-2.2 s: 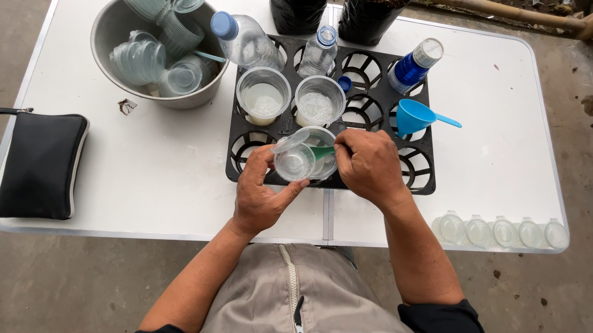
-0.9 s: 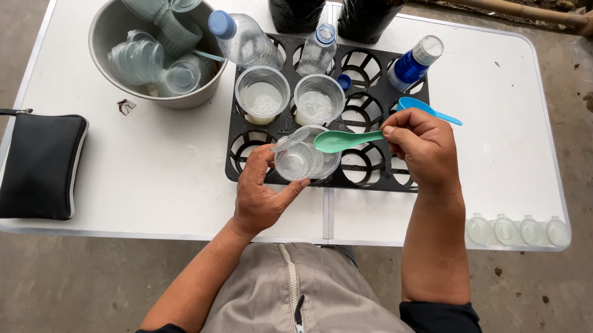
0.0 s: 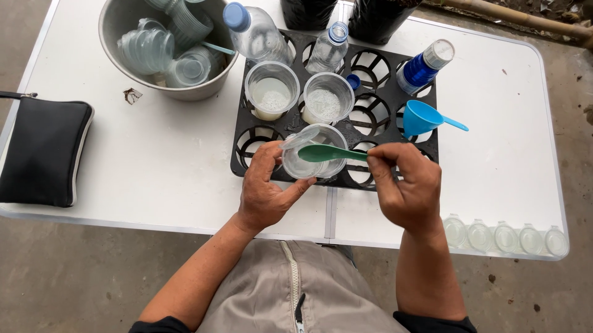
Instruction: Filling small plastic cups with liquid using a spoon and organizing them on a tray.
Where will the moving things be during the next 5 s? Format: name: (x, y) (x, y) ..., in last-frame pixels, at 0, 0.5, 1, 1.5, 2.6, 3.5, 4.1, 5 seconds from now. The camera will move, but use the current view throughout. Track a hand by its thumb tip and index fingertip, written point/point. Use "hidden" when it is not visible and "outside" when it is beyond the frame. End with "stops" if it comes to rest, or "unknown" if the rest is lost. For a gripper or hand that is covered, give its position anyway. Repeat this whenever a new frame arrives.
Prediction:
green plastic spoon: (332, 153) (336, 159) (339, 158) (346, 151) (328, 155) (352, 145) (332, 162) (342, 160)
right hand: (375, 154)/(370, 155) (375, 176)/(373, 174) (376, 176)/(378, 174) (385, 166)/(386, 166) (346, 146)/(338, 147) (396, 140)/(392, 139) (369, 174)/(365, 172) (378, 178)/(381, 177)

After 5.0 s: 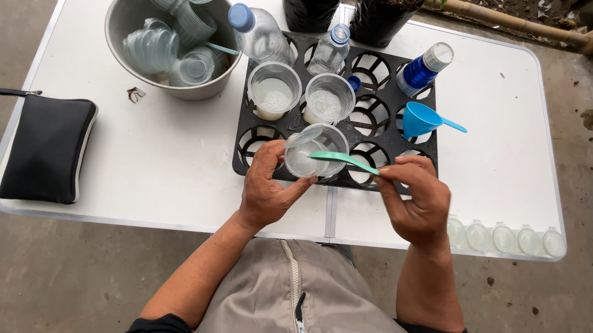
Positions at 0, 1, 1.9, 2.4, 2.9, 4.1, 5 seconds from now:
green plastic spoon: (343, 158) (333, 176) (335, 196) (342, 192) (346, 192) (346, 189) (338, 190)
small clear cup with hinged lid: (305, 157) (308, 182) (319, 190) stops
left hand: (314, 176)/(295, 149) (317, 202)/(298, 168) (328, 209)/(311, 172) stops
right hand: (378, 176)/(381, 175) (358, 191)/(361, 194) (341, 203)/(338, 201) (349, 200)/(345, 197) (353, 200)/(349, 198) (352, 198)/(349, 196) (345, 198)/(341, 195)

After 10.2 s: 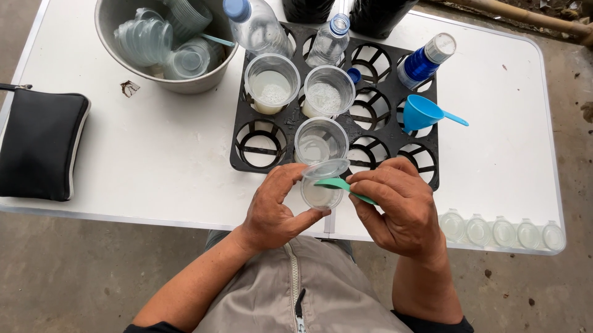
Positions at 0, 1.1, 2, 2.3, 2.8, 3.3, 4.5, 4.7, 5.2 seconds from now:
green plastic spoon: (344, 186) (338, 186) (343, 192) (338, 186) (336, 188) (347, 192) (352, 147) (338, 151) (324, 147)
small clear cup with hinged lid: (322, 189) (322, 189) (321, 189) (322, 190) (323, 191) (322, 189) (301, 182) (297, 182) (303, 185)
left hand: (330, 207)/(315, 171) (332, 207)/(317, 171) (330, 207)/(316, 171) (330, 208)/(316, 172) (331, 209)/(318, 172) (331, 208)/(316, 171) (308, 203)/(292, 167) (305, 202)/(288, 167) (312, 204)/(295, 169)
right hand: (350, 194)/(349, 192) (344, 191)/(342, 191) (349, 197)/(346, 196) (344, 191)/(341, 191) (343, 193)/(340, 193) (355, 197)/(353, 198) (363, 150)/(358, 144) (344, 150)/(341, 146) (346, 170)/(344, 154)

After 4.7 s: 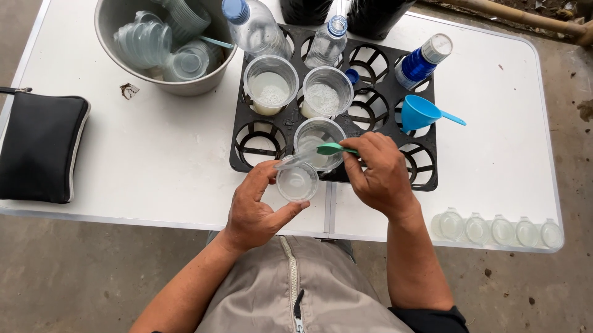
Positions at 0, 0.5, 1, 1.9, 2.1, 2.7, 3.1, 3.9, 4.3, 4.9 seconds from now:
green plastic spoon: (338, 149) (322, 145) stops
small clear cup with hinged lid: (297, 180) (304, 183) (314, 188) (313, 208) (310, 206) stops
left hand: (306, 200)/(288, 165) (313, 202)/(295, 167) (320, 208)/(308, 172) (309, 226)/(310, 190) (308, 227)/(303, 190) (296, 196)/(301, 194) (301, 195)/(302, 197) (299, 195)/(302, 198) (297, 199)/(301, 198) (297, 210)/(298, 195)
right hand: (344, 148)/(341, 144) (346, 168)/(345, 152) (341, 196)/(324, 189) (323, 206)/(322, 196) (319, 203)/(318, 195) (318, 201)/(315, 194) (317, 201)/(314, 196) (319, 198)/(312, 197) (321, 202)/(313, 196) (320, 208)/(314, 195)

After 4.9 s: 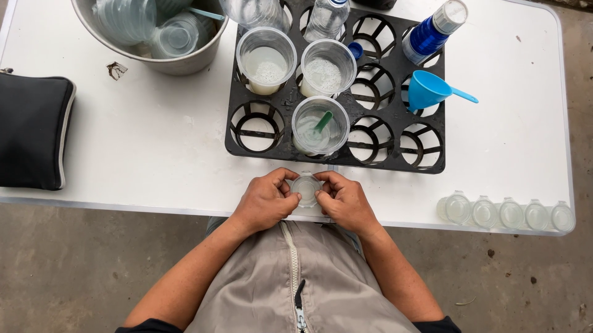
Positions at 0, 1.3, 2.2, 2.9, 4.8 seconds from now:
small clear cup with hinged lid: (306, 190) (305, 189) (345, 202) (487, 174) hidden
left hand: (295, 195)/(297, 180) (301, 198)/(296, 182) (295, 188)/(295, 181) (292, 188)/(291, 179) (591, 274)/(590, 241)
right hand: (319, 193)/(313, 180) (312, 198)/(312, 178) (362, 197)/(352, 189) (507, 174)/(495, 174) (395, 7)/(400, 23)

